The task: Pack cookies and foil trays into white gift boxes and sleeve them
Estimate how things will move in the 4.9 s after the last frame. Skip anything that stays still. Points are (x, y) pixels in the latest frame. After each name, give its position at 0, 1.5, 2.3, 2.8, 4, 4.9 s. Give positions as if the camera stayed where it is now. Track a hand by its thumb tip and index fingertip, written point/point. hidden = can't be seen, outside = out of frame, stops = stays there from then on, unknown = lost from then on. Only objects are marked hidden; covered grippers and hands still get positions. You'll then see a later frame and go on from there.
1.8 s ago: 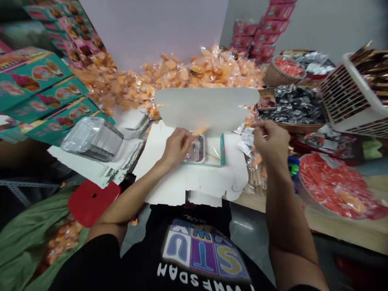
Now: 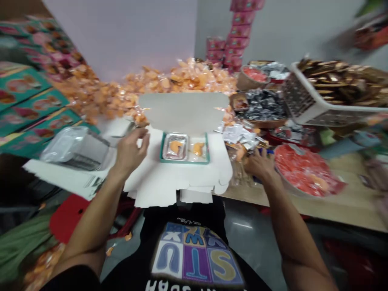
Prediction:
wrapped orange cookie: (241, 153) (268, 143) (195, 146) stops
gold foil packet: hidden hidden hidden hidden (224, 135) (173, 144)
left hand: (146, 136)/(148, 132) (205, 172)/(202, 158) (178, 159)/(178, 149) (173, 161)/(179, 150) (162, 146)/(162, 134) (136, 159)/(140, 152)
right hand: (246, 161)/(247, 159) (266, 147)/(261, 143) (197, 161)/(193, 154) unknown

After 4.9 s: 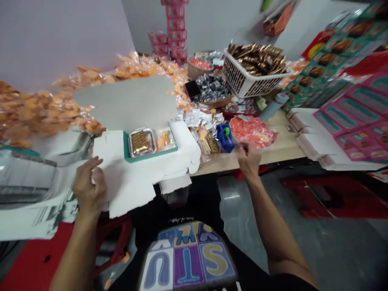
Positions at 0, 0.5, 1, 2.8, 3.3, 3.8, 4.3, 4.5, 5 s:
black smartphone: (193, 89) (193, 89) (193, 89) (193, 89) (192, 87) (190, 93) (189, 74) (219, 77) (284, 80)
left hand: (100, 167)/(103, 159) (74, 185)/(89, 183) unknown
right hand: (240, 147)/(237, 143) (235, 155)/(233, 152) (235, 154)/(230, 150) (242, 158)/(236, 161) (256, 150)/(247, 152) (252, 156)/(245, 160) (255, 125)/(246, 123) (270, 81)/(256, 82) (357, 23)/(316, 43)

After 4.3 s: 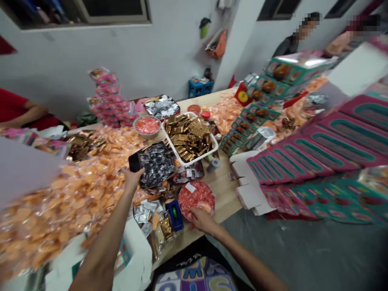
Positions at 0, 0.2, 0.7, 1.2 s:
black smartphone: (135, 162) (158, 171) (204, 181) (240, 157)
left hand: (147, 169)/(134, 163) (164, 182)/(154, 166) (196, 188)/(197, 166) unknown
right hand: (191, 218)/(186, 213) (188, 198)/(185, 182) (224, 175)/(212, 167) (253, 158)/(252, 153)

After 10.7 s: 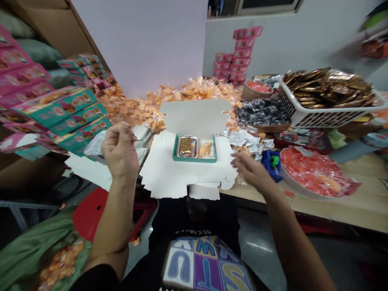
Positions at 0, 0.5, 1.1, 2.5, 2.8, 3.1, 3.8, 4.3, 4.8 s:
teal gift box with white interior: (195, 147) (196, 147) (198, 151) (194, 151) (194, 150) (195, 150) (195, 148) (194, 150) (187, 147)
left hand: (133, 123)/(128, 132) (174, 125)/(171, 121) (178, 145)/(183, 139) (181, 149)/(177, 138) (179, 147)/(176, 137) (166, 134)/(168, 138) (177, 134)/(180, 133) (178, 141)/(181, 143) (200, 148)/(206, 141)

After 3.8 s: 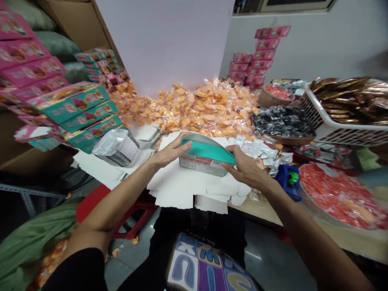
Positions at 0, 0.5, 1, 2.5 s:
teal gift box with white interior: (206, 156) (205, 157) (198, 154) (211, 158)
left hand: (191, 142)/(192, 139) (191, 148)/(192, 149) (213, 157)/(220, 150) (219, 160)/(223, 158)
right hand: (223, 162)/(222, 152) (226, 161)/(214, 153) (238, 161)/(229, 152) (245, 174)/(241, 166)

